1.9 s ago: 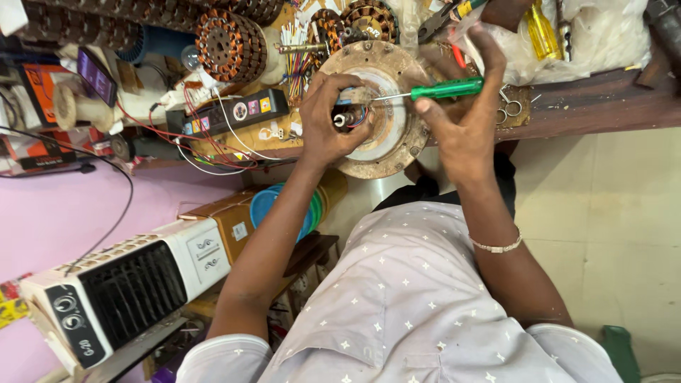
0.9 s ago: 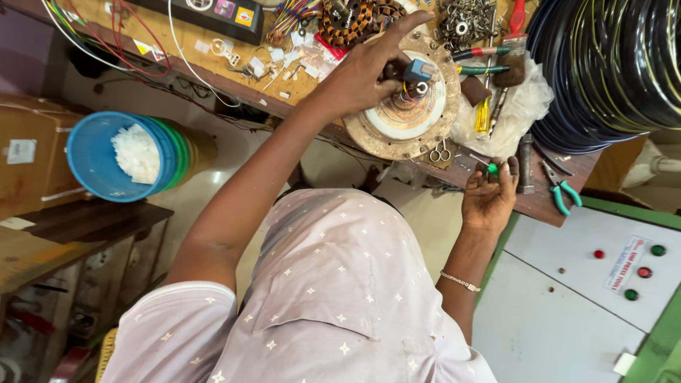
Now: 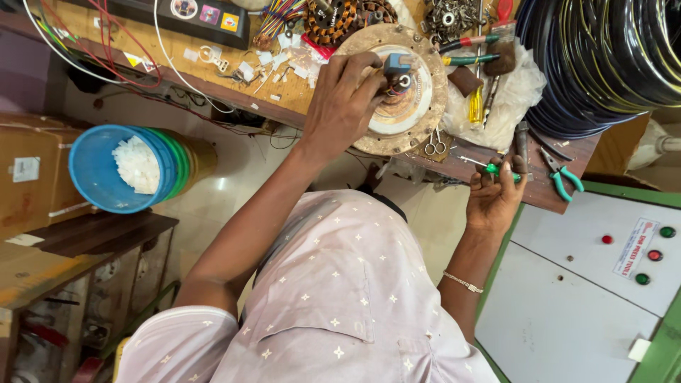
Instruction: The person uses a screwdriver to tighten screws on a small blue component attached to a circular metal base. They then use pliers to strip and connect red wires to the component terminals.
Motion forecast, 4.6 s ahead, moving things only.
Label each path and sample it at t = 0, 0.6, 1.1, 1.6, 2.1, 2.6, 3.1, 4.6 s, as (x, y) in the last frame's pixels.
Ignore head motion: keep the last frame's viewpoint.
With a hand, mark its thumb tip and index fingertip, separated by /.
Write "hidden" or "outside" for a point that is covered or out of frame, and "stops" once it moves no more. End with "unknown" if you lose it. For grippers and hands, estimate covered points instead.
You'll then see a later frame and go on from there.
green-handled screwdriver: (492, 168) (508, 176) (393, 144) (432, 109) (447, 108) (441, 104) (446, 105) (448, 99)
left hand: (379, 101)/(380, 78) (348, 101)/(343, 85) (361, 135)/(372, 82) (386, 88)/(388, 63) (427, 81)/(432, 62) (430, 84)/(419, 76) (438, 79)/(435, 48) (421, 80)/(416, 49)
right hand: (507, 166)/(517, 160) (501, 173)/(512, 159) (377, 139)/(378, 115) (413, 95)/(412, 90) (432, 85)/(426, 87) (423, 87)/(424, 81) (424, 84)/(427, 82) (430, 82)/(427, 83)

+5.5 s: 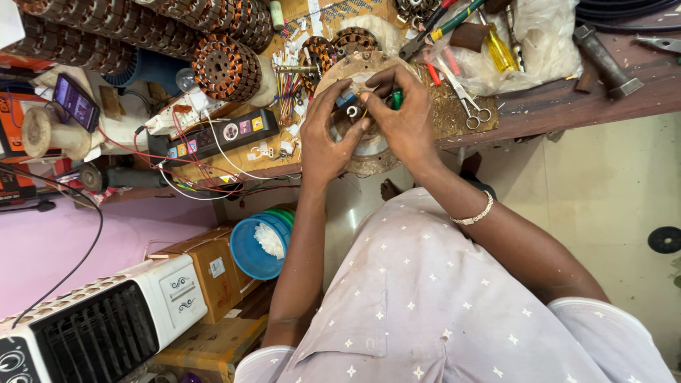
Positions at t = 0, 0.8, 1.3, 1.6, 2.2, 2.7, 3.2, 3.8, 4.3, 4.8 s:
green-handled screwdriver: (396, 100) (387, 108) (415, 105) (449, 98) (472, 76) (458, 80) (426, 82) (419, 86) (412, 79) (418, 73)
left hand: (366, 124)/(346, 83) (358, 121)/(341, 82) (355, 120)/(339, 83) (364, 123)/(348, 86) (370, 128)/(368, 86) (358, 132)/(363, 87) (361, 115)/(352, 80) (357, 112)/(346, 77) (360, 110)/(344, 76) (366, 109)/(352, 77)
right hand: (367, 97)/(372, 86) (360, 103)/(374, 53) (395, 81)/(411, 51) (460, 79)/(482, 48) (482, 71)/(507, 53) (463, 73)/(482, 45) (425, 74)/(446, 57) (411, 87)/(442, 62) (401, 87)/(436, 35) (398, 84)/(436, 31)

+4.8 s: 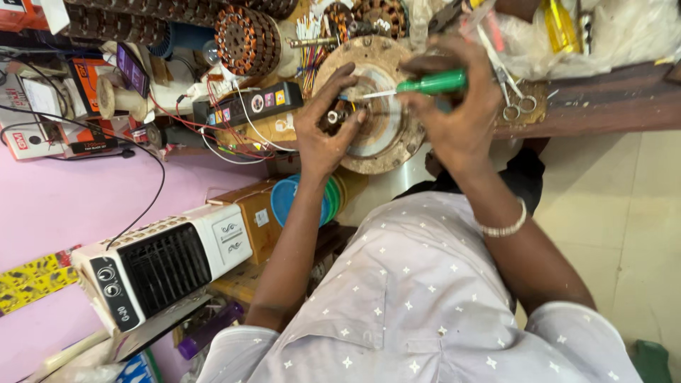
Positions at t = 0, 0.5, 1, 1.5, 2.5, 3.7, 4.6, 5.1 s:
green-handled screwdriver: (415, 86) (411, 88) (408, 91) (508, 39) hidden (462, 63) (415, 133) (402, 140)
left hand: (365, 115)/(353, 79) (366, 109)/(350, 79) (363, 112)/(342, 77) (329, 129)/(316, 109) (337, 130)/(326, 110) (349, 132)/(331, 110) (359, 126)/(353, 87) (363, 130)/(353, 84)
right hand: (391, 97)/(434, 42) (393, 96)/(442, 47) (388, 96)/(439, 49) (531, 61)/(518, 47) (354, 126)/(337, 85) (474, 89)/(481, 71) (408, 139)/(417, 126) (398, 147)/(407, 136)

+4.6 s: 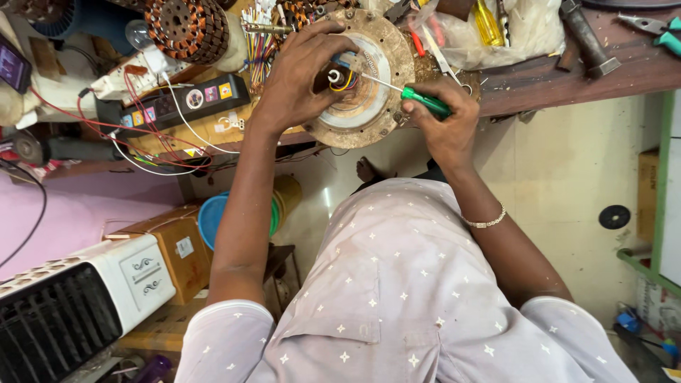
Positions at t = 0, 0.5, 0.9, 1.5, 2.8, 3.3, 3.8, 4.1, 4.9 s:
green-handled screwdriver: (410, 95) (399, 100) (400, 98) (392, 101) (386, 108) (386, 103) (385, 104) (387, 102) hidden
small blue terminal block: (347, 62) (342, 56) (343, 59) (336, 66) (338, 69) (339, 67) (340, 67) (340, 63) (333, 95)
left hand: (350, 92)/(351, 45) (353, 96)/(350, 42) (349, 98)/(350, 43) (343, 102)/(343, 50) (343, 105)/(343, 54) (342, 99)/(343, 49) (342, 102)/(345, 50) (344, 101)/(347, 47) (319, 141)/(310, 123)
right hand: (403, 100)/(411, 86) (395, 108)/(405, 94) (398, 106)/(405, 88) (393, 109)/(396, 96) (385, 107)/(383, 103) (378, 111)/(382, 98) (378, 107)/(380, 106) (381, 103)/(379, 112) (424, 72)/(419, 66)

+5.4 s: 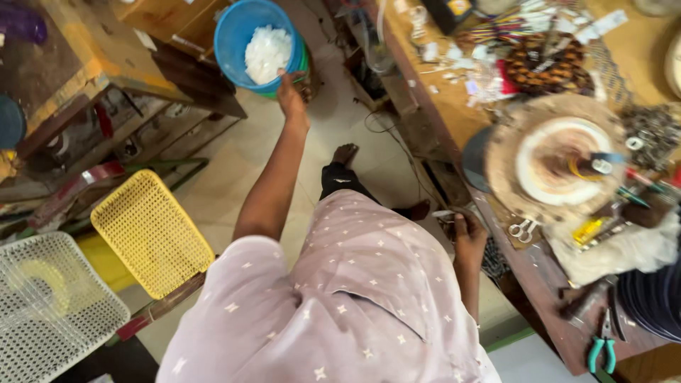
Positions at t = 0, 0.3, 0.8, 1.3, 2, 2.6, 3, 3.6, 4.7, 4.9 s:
long red wire: (298, 81) (299, 44) (313, 108) (380, 184) (324, 265) (439, 314) (372, 307) (360, 287) (356, 290) (368, 294)
left hand: (286, 60)/(307, 69) (312, 10)/outside (319, 88)/(332, 96) (302, 92)/(319, 99) (303, 116)/(320, 123) (385, 273)/(414, 258) (391, 286)/(403, 285) (371, 258)/(378, 256) (365, 263)/(374, 266) (377, 269)/(384, 274)
right hand: (457, 214)/(453, 208) (443, 228)/(441, 222) (401, 220)/(397, 217) (520, 277)/(511, 273) outside (426, 329)/(423, 311) (370, 313)/(372, 298) (370, 283)/(371, 280) (354, 298)/(355, 292) (372, 297)/(370, 293)

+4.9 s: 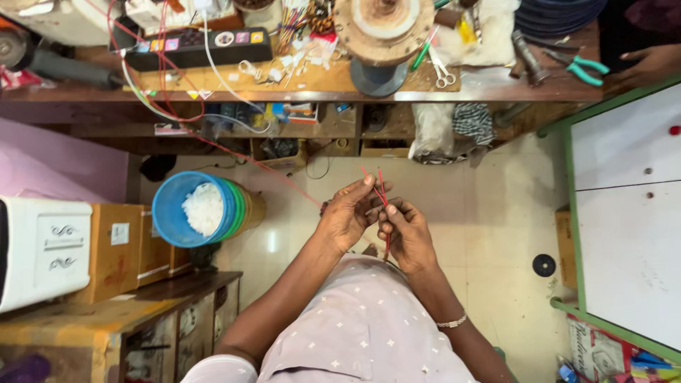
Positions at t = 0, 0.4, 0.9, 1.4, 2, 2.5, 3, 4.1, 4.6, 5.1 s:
long red wire: (385, 207) (421, 150) (469, 115) (523, 36) (515, 19) (516, 2) outside (535, 26) (547, 53) (542, 43)
left hand: (368, 181)/(378, 184) (412, 118)/(417, 125) (398, 33)/(391, 1) outside outside outside outside outside outside outside
right hand: (391, 207)/(387, 209) (427, 144)/(422, 148) (493, 97)/(483, 96) (551, 10)/(544, 12) outside outside outside (539, 12)/(536, 16) (560, 28)/(556, 33) (556, 19)/(551, 25)

